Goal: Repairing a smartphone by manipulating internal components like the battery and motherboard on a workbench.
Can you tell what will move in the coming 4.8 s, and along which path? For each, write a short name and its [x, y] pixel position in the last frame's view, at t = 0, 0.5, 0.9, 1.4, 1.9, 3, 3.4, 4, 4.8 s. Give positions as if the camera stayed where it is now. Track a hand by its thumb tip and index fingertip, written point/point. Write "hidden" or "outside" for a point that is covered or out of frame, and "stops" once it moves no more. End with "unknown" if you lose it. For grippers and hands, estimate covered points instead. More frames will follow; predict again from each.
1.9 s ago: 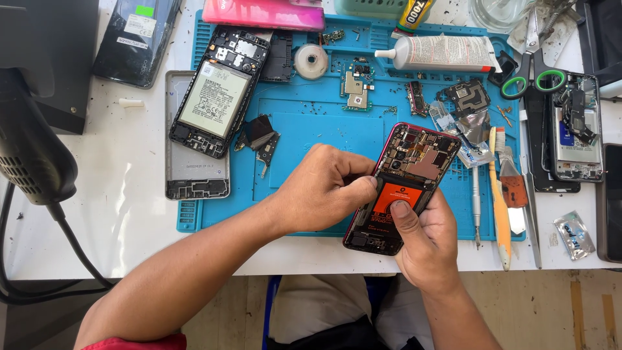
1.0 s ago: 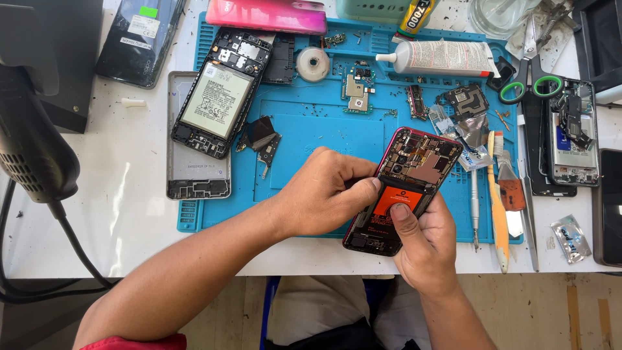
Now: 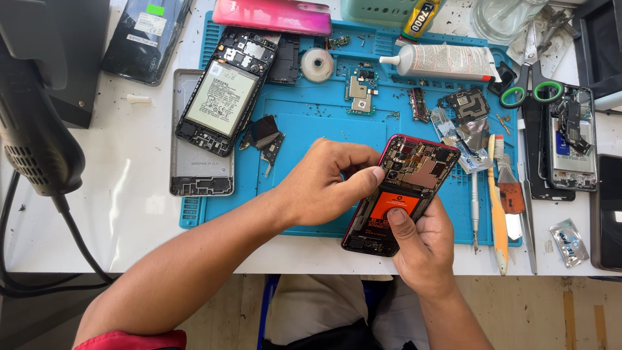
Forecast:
left hand: [381, 169]/[355, 188] [384, 167]/[356, 189] [384, 167]/[353, 188] [383, 175]/[399, 185] [374, 174]/[367, 193] [378, 180]/[383, 168] [378, 179]/[377, 171] [382, 177]/[379, 171] [371, 160]/[371, 153]

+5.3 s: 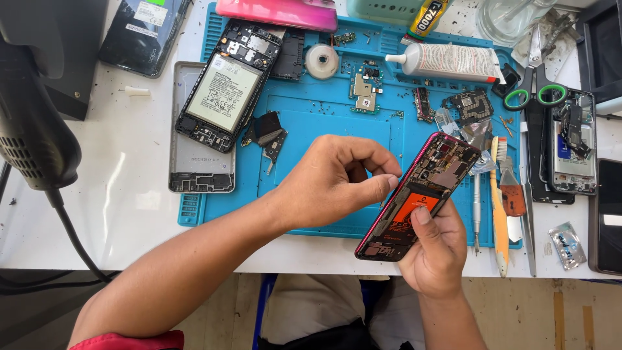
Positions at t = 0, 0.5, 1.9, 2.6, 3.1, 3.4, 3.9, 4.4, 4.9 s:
opened red smartphone with orange battery: [418, 198] [418, 198] [421, 197] [421, 201] [427, 212] [433, 213] [422, 220] [409, 221] [413, 206]
tiny thin metal strip: hidden hidden hidden [379, 208] [391, 214] [399, 218] [405, 208] [451, 190] [494, 174]
left hand: [395, 179]/[397, 186] [395, 180]/[399, 187] [394, 178]/[398, 185] [398, 187]/[403, 193] [404, 206]/[412, 206] [403, 203]/[412, 198] [397, 198]/[402, 195] [398, 199]/[395, 199] [418, 181]/[406, 205]
right hand: [420, 210]/[414, 180] [419, 209]/[416, 179] [414, 216]/[420, 177] [417, 219]/[415, 186] [430, 223]/[419, 204] [439, 222]/[423, 206] [430, 228]/[418, 206] [411, 224]/[400, 211] [408, 214]/[401, 201]

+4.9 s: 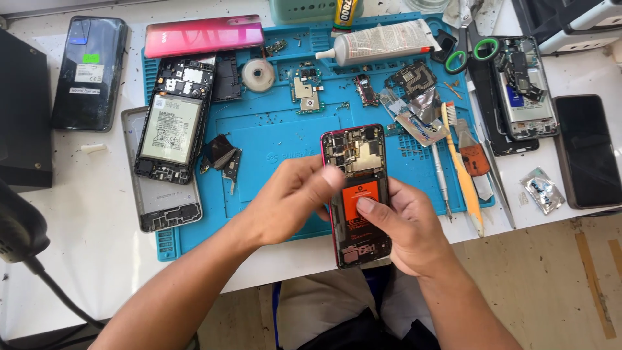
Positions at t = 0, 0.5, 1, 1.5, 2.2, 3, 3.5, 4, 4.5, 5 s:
opened red smartphone with orange battery: [357, 195] [347, 204] [342, 200] [338, 199] [344, 187] [341, 189] [341, 190] [347, 188] [345, 190] [341, 191]
long silver and blue parts packet: [416, 124] [416, 124] [416, 124] [416, 124] [416, 124] [416, 124] [416, 124] [416, 124] [408, 124] [386, 147]
tiny thin metal strip: [430, 145] [468, 120] [476, 101] [463, 98] [446, 89] stops
left hand: [345, 173]/[350, 196] [349, 192]/[352, 198] [345, 194]/[351, 184] [343, 192]/[350, 183] [341, 189]/[349, 173] [339, 226]/[344, 154] [327, 222]/[342, 161] [323, 223]/[340, 162] [318, 220]/[339, 171] [314, 225]/[334, 170]
right hand: [357, 203]/[350, 192] [458, 144]/[454, 131] [493, 116]/[476, 110] [472, 102]/[480, 85] [334, 242]/[362, 157] [380, 217]/[345, 164] [372, 218]/[346, 168] [394, 179]/[384, 166] [432, 185]/[421, 160] [438, 185]/[432, 149]

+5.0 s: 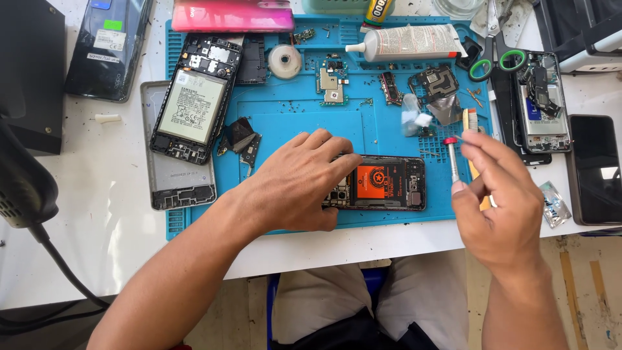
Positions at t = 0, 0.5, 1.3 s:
long silver and blue parts packet: [413, 143] [388, 167] [368, 168]
left hand: [332, 214]/[359, 161] [364, 198]/[364, 145] [376, 179]/[391, 161]
right hand: [464, 184]/[461, 148] [409, 217]/[410, 182] [391, 217]/[411, 199]

